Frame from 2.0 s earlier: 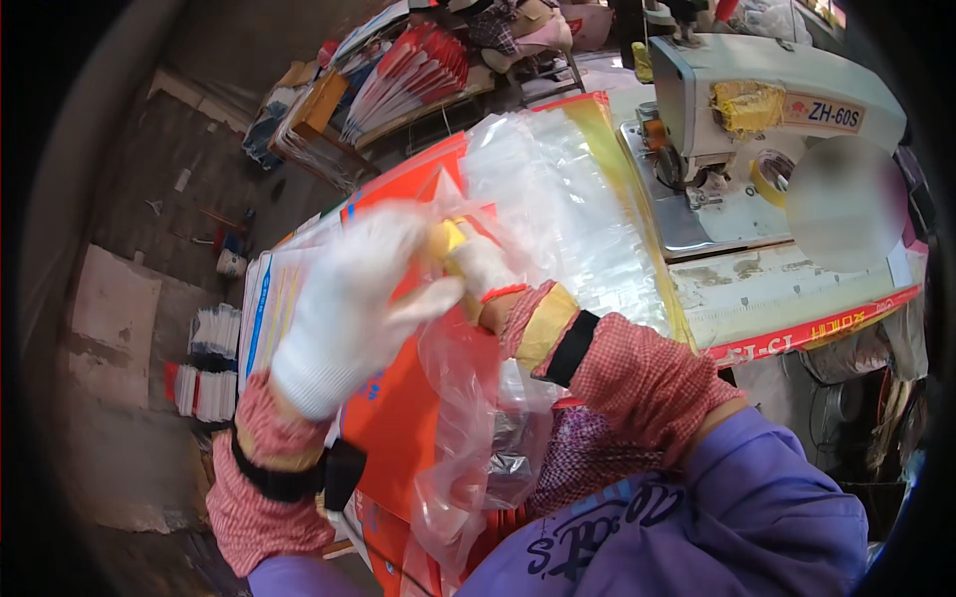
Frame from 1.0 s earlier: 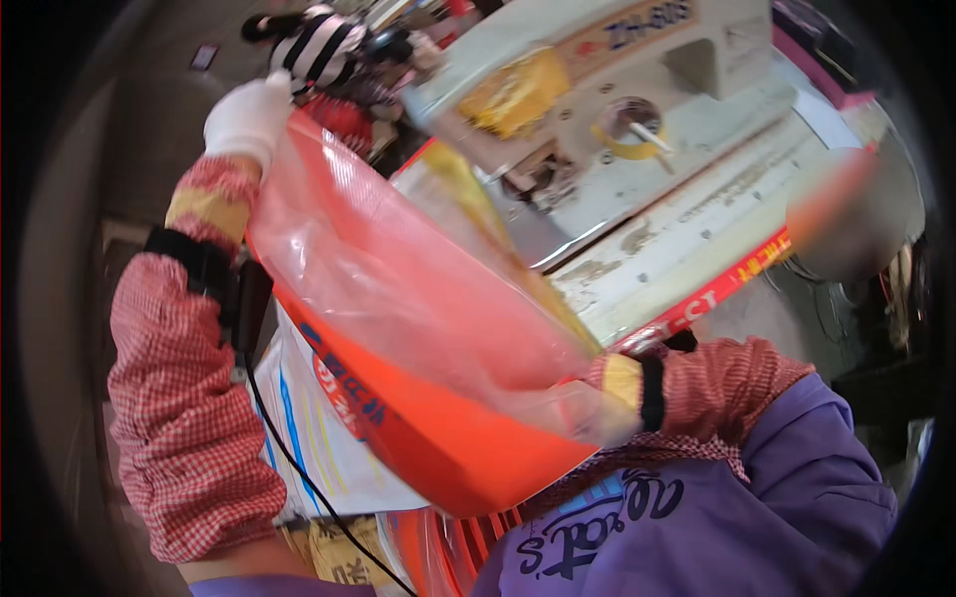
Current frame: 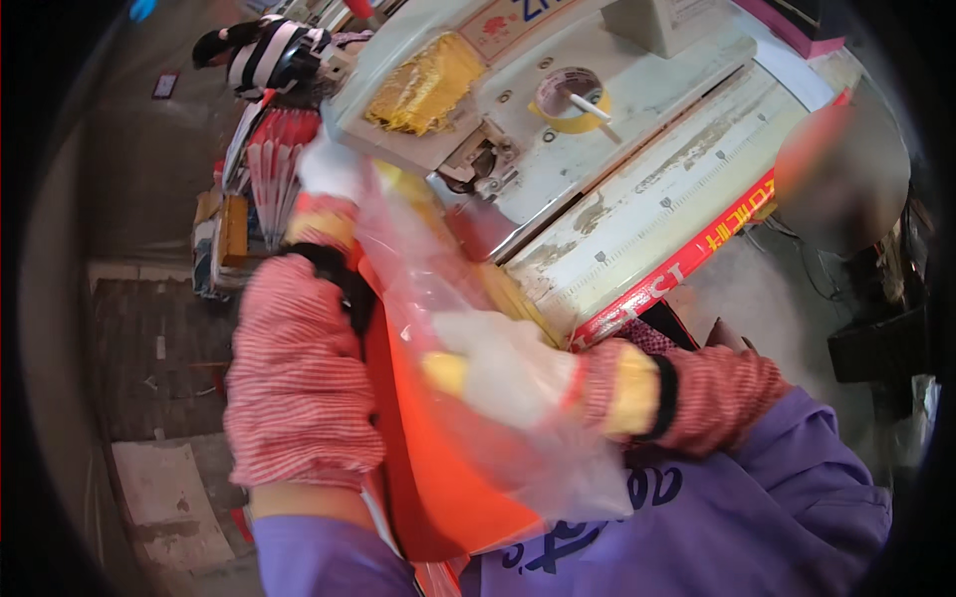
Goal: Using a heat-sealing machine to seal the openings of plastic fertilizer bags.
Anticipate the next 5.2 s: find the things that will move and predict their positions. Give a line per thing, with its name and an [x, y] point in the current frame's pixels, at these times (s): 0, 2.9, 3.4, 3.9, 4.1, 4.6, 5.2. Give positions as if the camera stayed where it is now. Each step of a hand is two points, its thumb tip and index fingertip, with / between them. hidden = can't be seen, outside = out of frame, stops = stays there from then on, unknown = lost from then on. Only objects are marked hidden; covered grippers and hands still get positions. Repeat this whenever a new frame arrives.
red and white fertilizer bag with clear liner: [433, 440] [385, 340] [382, 318] [407, 315] [387, 290] [366, 312] [284, 242]
left hand: [351, 135]/[349, 136] [512, 539]/[506, 537] [569, 511]/[553, 509] [583, 507]/[567, 495] [585, 448]/[589, 426] [517, 477]/[511, 471] [417, 194]/[416, 197]
right hand: [461, 361]/[454, 335] [508, 258]/[517, 258] [513, 222]/[521, 256] [497, 240]/[469, 247] [494, 235]/[466, 241] [507, 257]/[513, 255] [457, 271]/[443, 220]

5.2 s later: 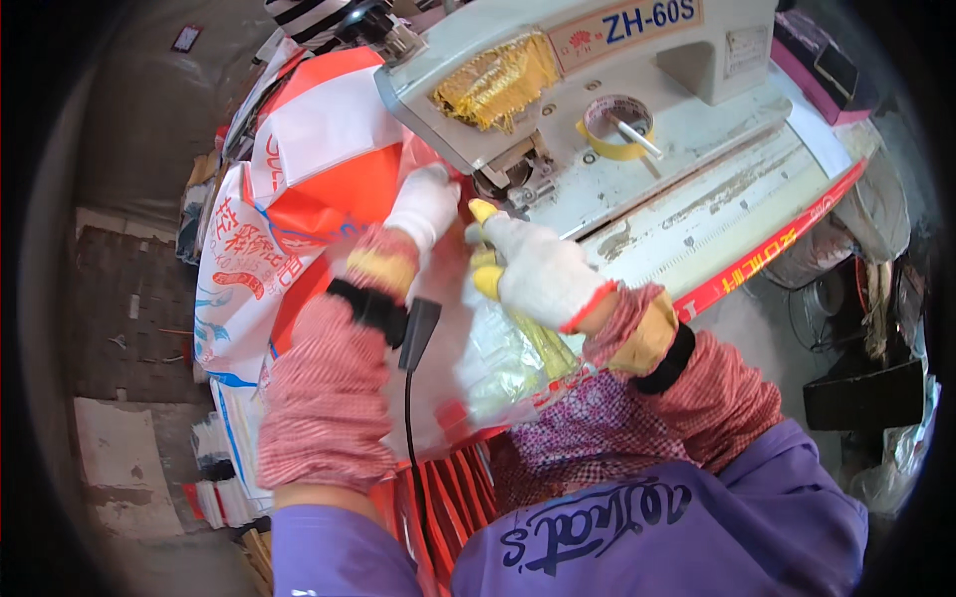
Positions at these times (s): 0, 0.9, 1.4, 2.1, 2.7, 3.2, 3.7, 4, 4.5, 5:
red and white fertilizer bag with clear liner: [306, 209] [281, 330] [314, 430] [310, 462] [282, 527] [395, 559] [376, 535] [408, 534] stops
red and white fertilizer bag with clear liner: [246, 418] [246, 418] [246, 418] [246, 418] [246, 418] [246, 418] [246, 418] [246, 418] [247, 424] [237, 445]
left hand: [453, 186]/[449, 190] [328, 386]/[324, 379] [314, 533]/[335, 513] [388, 533]/[406, 503] outside/[320, 595] [523, 581]/[530, 585] [445, 543]/[444, 550] [379, 347]/[368, 349] [345, 317]/[348, 326] [248, 372]/[249, 375]
right hand: [487, 272]/[479, 217] [507, 330]/[486, 309] [353, 450]/[324, 420] [395, 272]/[387, 223] [377, 378]/[360, 361] [456, 440]/[456, 434] [434, 443]/[436, 430] [485, 493]/[484, 491] [365, 325]/[377, 310] [388, 316]/[387, 301]

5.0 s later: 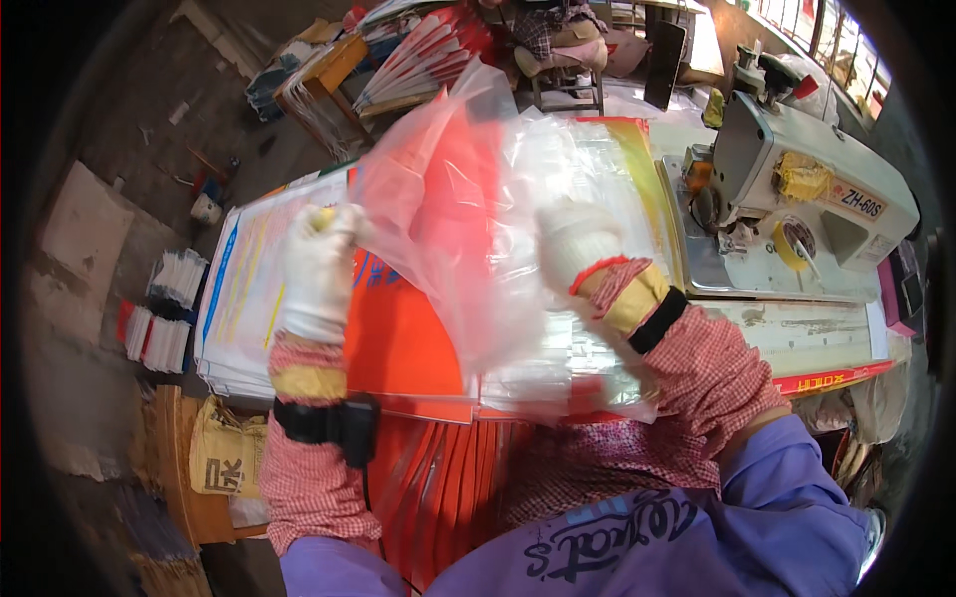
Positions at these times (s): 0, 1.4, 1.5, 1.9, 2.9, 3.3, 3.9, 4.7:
red and white fertilizer bag with clear liner: [366, 298] [355, 284] [395, 300] [471, 305] [535, 373] [544, 377] [530, 235] [528, 194]
left hand: [353, 218]/[353, 221] outside outside [599, 5]/[569, 0] [653, 179]/[649, 178] [664, 201]/[664, 198] [653, 70]/[655, 60] [720, 402]/[682, 343]
right hand: [538, 260]/[541, 245] [435, 431]/[426, 425] [521, 433]/[509, 421] [710, 310]/[728, 272] [728, 431]/[718, 422] [735, 447]/[726, 430] [679, 255]/[678, 259] [694, 274]/[689, 262]

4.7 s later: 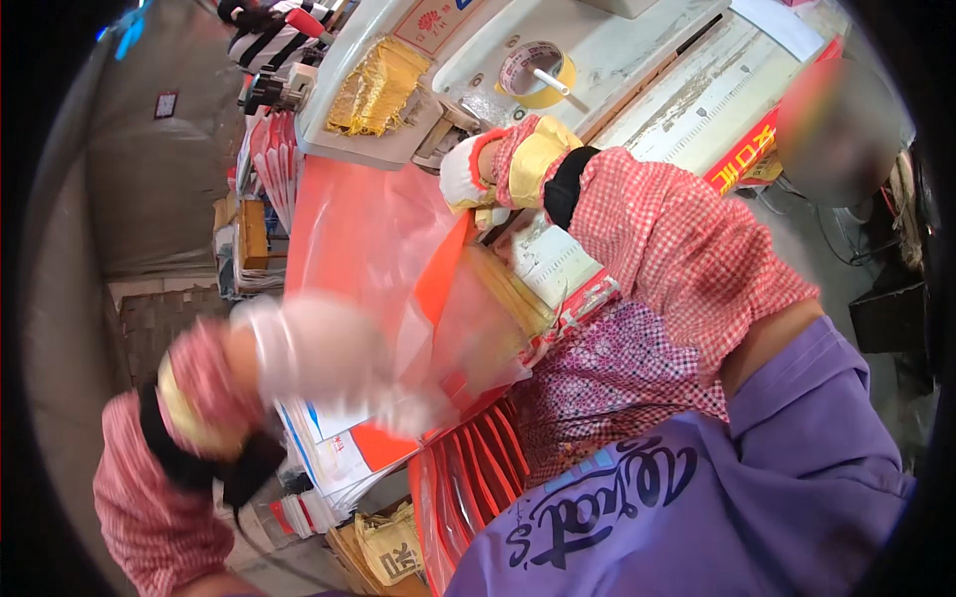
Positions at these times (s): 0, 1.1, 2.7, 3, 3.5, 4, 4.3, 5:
red and white fertilizer bag with clear liner: [366, 261] [374, 305] [362, 323] [377, 314] [343, 292] [348, 290] [357, 269] [346, 271]
left hand: [406, 411]/[351, 390] [525, 470]/[519, 465] [541, 463]/[529, 457] [556, 444]/[554, 436] [480, 456]/[477, 455] [561, 442]/[551, 439] [527, 394]/[523, 387] [520, 374]/[513, 372]
right hand: [491, 207]/[482, 200] [524, 286]/[520, 234] [470, 224]/[482, 201] [500, 263]/[512, 260] [527, 192]/[535, 194] [489, 235]/[492, 246] [481, 220]/[488, 228] [486, 220]/[495, 215]

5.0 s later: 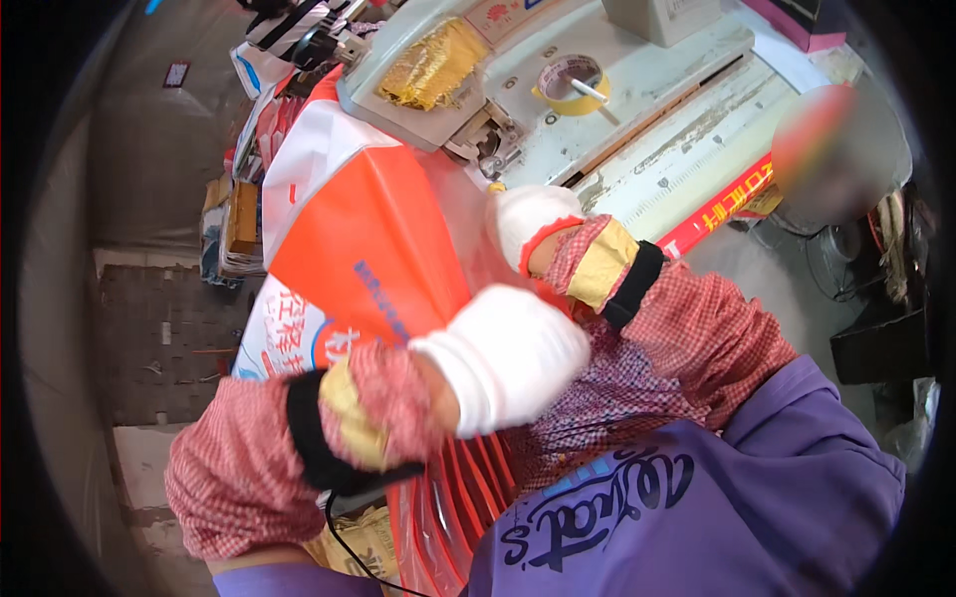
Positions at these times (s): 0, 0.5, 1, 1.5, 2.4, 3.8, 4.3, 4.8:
red and white fertilizer bag with clear liner: [358, 254] [297, 240] [239, 274] [272, 263] [343, 445] [328, 541] [445, 517] [408, 516]
left hand: [532, 369]/[525, 367] [406, 225]/[406, 222] [209, 347]/[168, 319] [291, 326]/[283, 308] [322, 489]/[322, 479] outside [541, 551]/[551, 558] [428, 469]/[427, 475]
right hand: [498, 223]/[506, 221] [471, 251]/[461, 205] [375, 275]/[376, 268] [446, 240]/[443, 231] [258, 259]/[264, 238] [359, 441]/[352, 432] [476, 406]/[470, 397] [457, 411]/[446, 403]

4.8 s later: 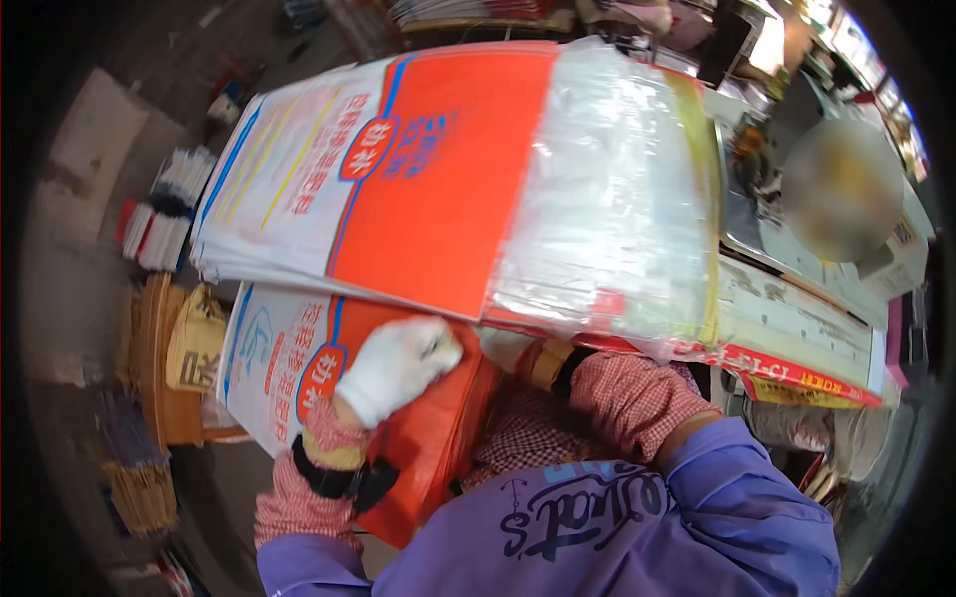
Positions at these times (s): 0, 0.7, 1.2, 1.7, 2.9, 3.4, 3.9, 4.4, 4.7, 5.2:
red and white fertilizer bag with clear liner: [336, 373] [447, 379] [447, 379] [447, 379] hidden hidden hidden hidden hidden hidden
red and white fertilizer bag with clear liner: [370, 164] [380, 157] [375, 180] [375, 199] [397, 180] [505, 212] [499, 214] [482, 234] [563, 300] [590, 302]
left hand: [454, 354]/[441, 359] [538, 130]/[533, 139] [414, 76]/[419, 81] [521, 384]/[508, 378] unknown
right hand: [492, 313]/[491, 296] [565, 144]/[578, 132] [559, 162]/[574, 162] [541, 103]/[536, 93] [483, 303]/[479, 295] [765, 244]/[780, 225] [696, 270]/[690, 252] [695, 266]/[673, 248] [713, 424]/[706, 404] [744, 414]/[744, 397]

